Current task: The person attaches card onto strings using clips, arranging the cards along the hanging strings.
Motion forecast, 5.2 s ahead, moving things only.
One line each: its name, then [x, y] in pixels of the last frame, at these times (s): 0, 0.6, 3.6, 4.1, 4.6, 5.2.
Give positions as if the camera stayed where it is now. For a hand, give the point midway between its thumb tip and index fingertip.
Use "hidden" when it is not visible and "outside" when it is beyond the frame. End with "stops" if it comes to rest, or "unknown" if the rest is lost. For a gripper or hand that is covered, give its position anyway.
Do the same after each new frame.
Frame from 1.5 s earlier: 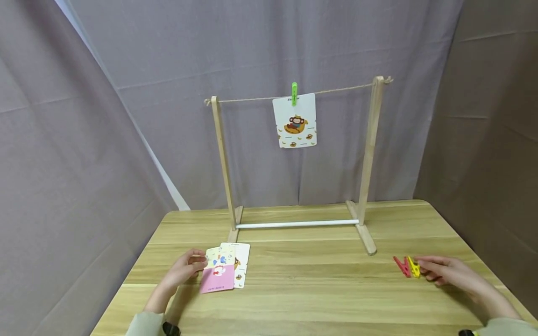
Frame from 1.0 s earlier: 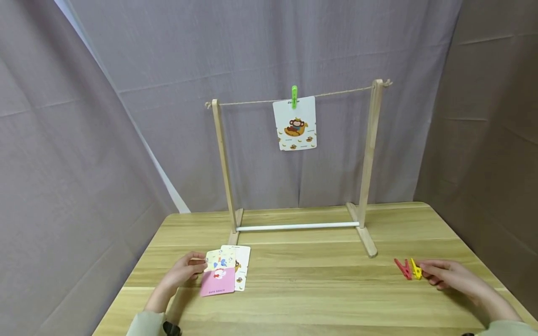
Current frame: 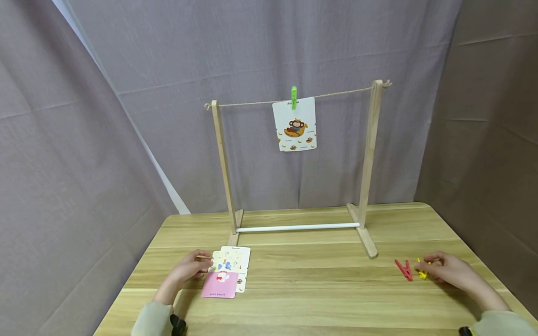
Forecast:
pink and yellow card: [222, 273] [223, 274] [219, 270] [211, 262] [204, 251] [200, 229]
yellow clip: [422, 271] [419, 270] [429, 263] [430, 258] [431, 254] [433, 251]
left hand: [222, 259] [224, 259] [219, 256] [211, 247] [205, 236] [201, 214]
right hand: [427, 259] [422, 259] [431, 252] [432, 246] [433, 242] [435, 240]

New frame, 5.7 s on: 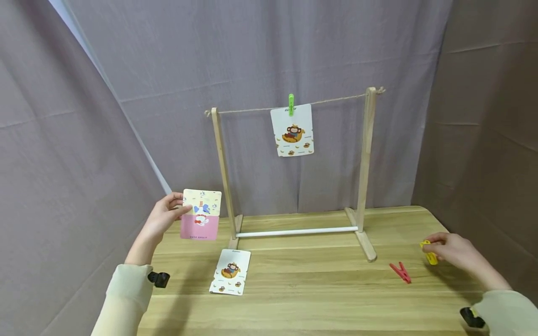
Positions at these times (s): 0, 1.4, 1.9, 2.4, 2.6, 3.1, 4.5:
pink and yellow card: [201, 215] [236, 167] [240, 150] [245, 144] stops
yellow clip: [430, 253] [428, 254] [428, 249] [423, 241] [418, 226] [410, 182] [413, 94]
left hand: [199, 202] [233, 156] [236, 140] [240, 134] [241, 134] [238, 134] [241, 136]
right hand: [432, 241] [429, 241] [429, 237] [426, 230] [421, 218] [413, 175] [417, 87]

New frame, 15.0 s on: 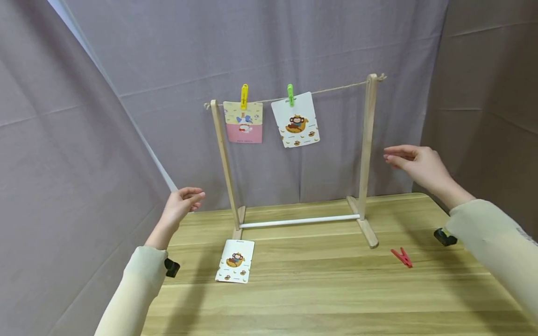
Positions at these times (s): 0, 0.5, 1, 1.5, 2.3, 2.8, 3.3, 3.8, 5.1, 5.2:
left hand: [213, 193] [212, 206] [215, 221] [221, 229] [231, 242] [235, 246] [237, 249] stops
right hand: [393, 155] [414, 181] [425, 204] [424, 219] [412, 231] [410, 237] [408, 239] [408, 239] [399, 244] [399, 244]

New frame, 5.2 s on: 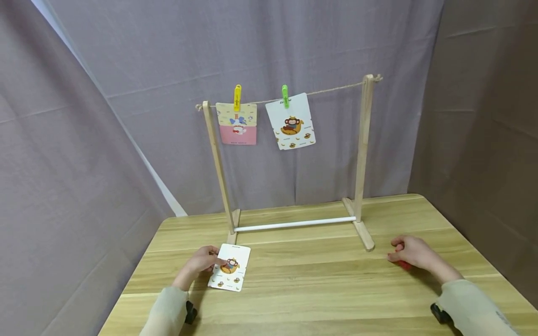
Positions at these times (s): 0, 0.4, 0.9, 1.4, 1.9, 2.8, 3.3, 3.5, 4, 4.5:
white monkey card: [230, 267] [229, 268] [227, 267] [222, 261] [218, 252] [204, 228] [196, 212] [198, 209] [223, 202] [255, 193]
red clip: [402, 261] [405, 261] [406, 251] [408, 238] [412, 237] [415, 229] [413, 215] [411, 210] [414, 213] [417, 215]
left hand: [233, 259] [232, 259] [230, 256] [227, 249] [223, 240] [207, 218] [200, 201] [201, 199] [226, 193] [258, 184]
right hand: [397, 248] [400, 248] [407, 238] [410, 231] [415, 229] [417, 219] [416, 205] [415, 202] [418, 204] [420, 206]

